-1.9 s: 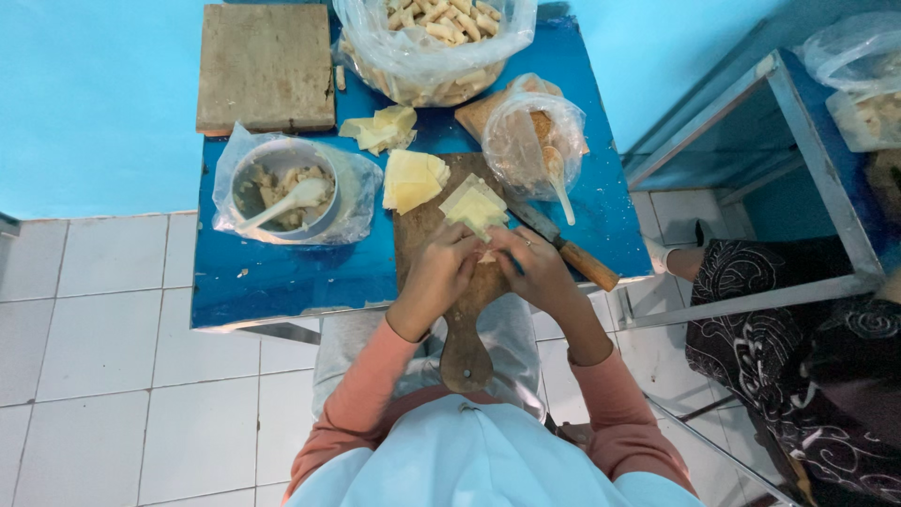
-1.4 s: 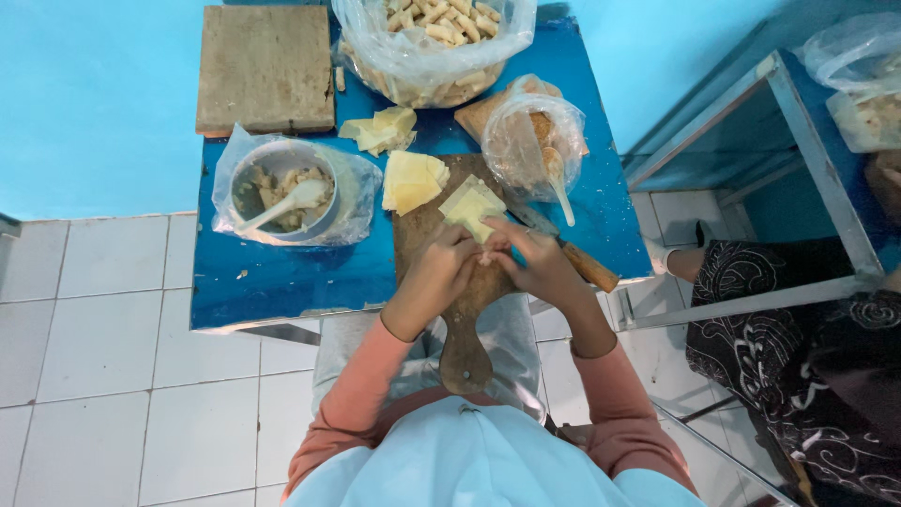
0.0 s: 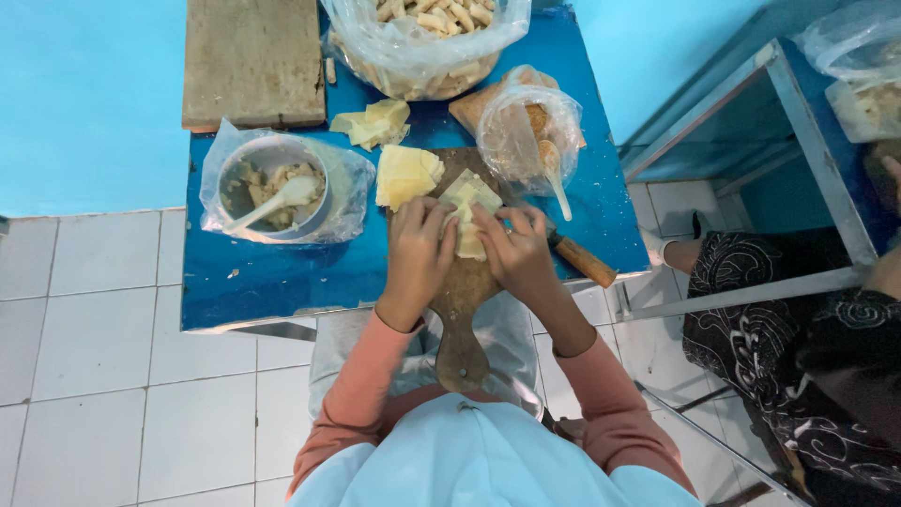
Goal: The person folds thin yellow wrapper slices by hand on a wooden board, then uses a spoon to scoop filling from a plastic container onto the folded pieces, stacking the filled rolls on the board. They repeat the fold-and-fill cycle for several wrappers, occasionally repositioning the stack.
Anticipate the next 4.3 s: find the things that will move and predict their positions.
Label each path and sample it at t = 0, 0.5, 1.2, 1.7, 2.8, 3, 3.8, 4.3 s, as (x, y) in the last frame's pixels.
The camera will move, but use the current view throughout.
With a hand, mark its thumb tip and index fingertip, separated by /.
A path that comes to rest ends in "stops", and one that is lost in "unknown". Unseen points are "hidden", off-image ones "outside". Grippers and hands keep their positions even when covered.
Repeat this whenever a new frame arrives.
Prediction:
small white plastic spoon: (556, 182) (556, 182) (556, 182) (556, 182) (548, 143) (568, 141) (498, 233) (498, 234)
thin yellow wrapper for a roll: (469, 232) (486, 238) (505, 240) hidden hidden hidden hidden hidden
left hand: (456, 222)/(453, 210) (484, 237)/(469, 208) (458, 225)/(448, 207) (459, 226)/(449, 209) (459, 230)/(448, 215) (458, 229)/(448, 214) (457, 243)/(448, 238) (459, 236)/(450, 229)
right hand: (482, 235)/(476, 208) (501, 234)/(509, 189) (511, 250)/(498, 191) (547, 94)/(572, 17) (578, 138)/(587, 107) (606, 132)/(623, 105) (535, 239)/(549, 217) (539, 256)/(537, 250)

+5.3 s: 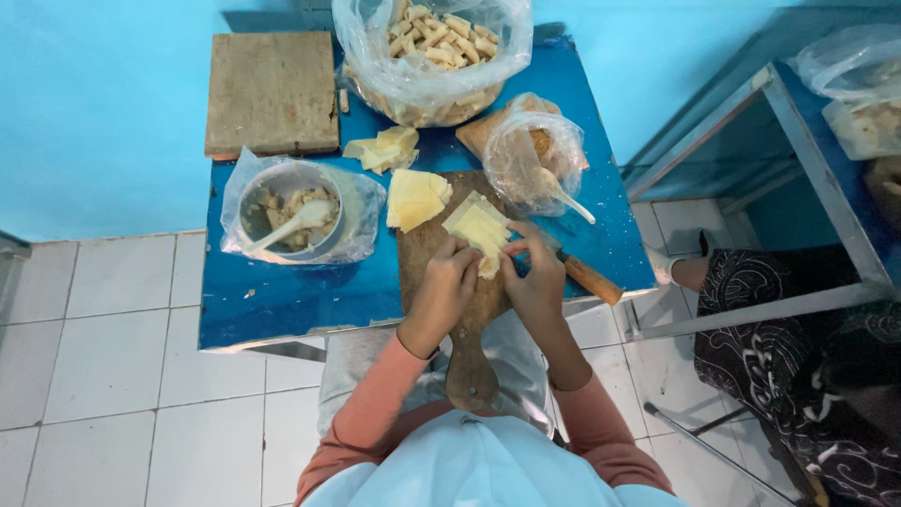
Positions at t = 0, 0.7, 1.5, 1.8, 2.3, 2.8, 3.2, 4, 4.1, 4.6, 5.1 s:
left hand: (478, 262)/(481, 255) (478, 262)/(482, 244) (475, 270)/(483, 256) (476, 261)/(482, 255) (474, 254)/(475, 250) (472, 246)/(474, 243) (470, 244)/(473, 240) (465, 227)/(464, 207) (471, 233)/(468, 213) (467, 249)/(463, 232) (484, 244)/(476, 222)
right hand: (502, 256)/(512, 224) (491, 262)/(503, 232) (492, 273)/(492, 248) (489, 272)/(497, 238) (493, 252)/(494, 241) (487, 246)/(487, 212) (488, 248)/(486, 219) (496, 216)/(502, 201) (500, 215)/(523, 181) (489, 234)/(489, 203) (510, 228)/(519, 186)

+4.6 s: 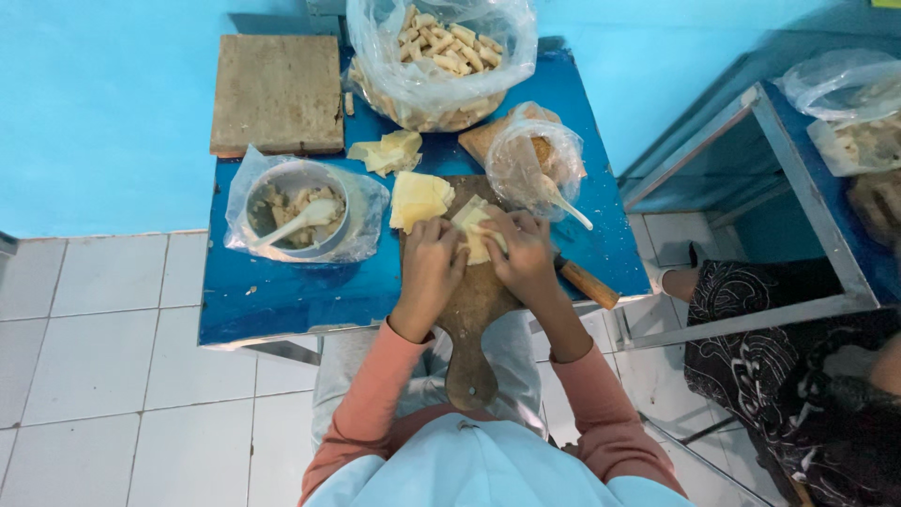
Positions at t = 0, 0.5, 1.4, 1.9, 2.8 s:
small white plastic spoon: (565, 204) (565, 204) (565, 204) (558, 199) (553, 173)
left hand: (464, 253)/(461, 236) (482, 249)/(475, 226) (471, 245)/(459, 220) (473, 248)/(462, 224) (466, 251)/(452, 232)
right hand: (486, 239)/(488, 208) (507, 234)/(517, 193) (556, 114)/(587, 48) (573, 217)/(587, 179) (583, 161)/(595, 139)

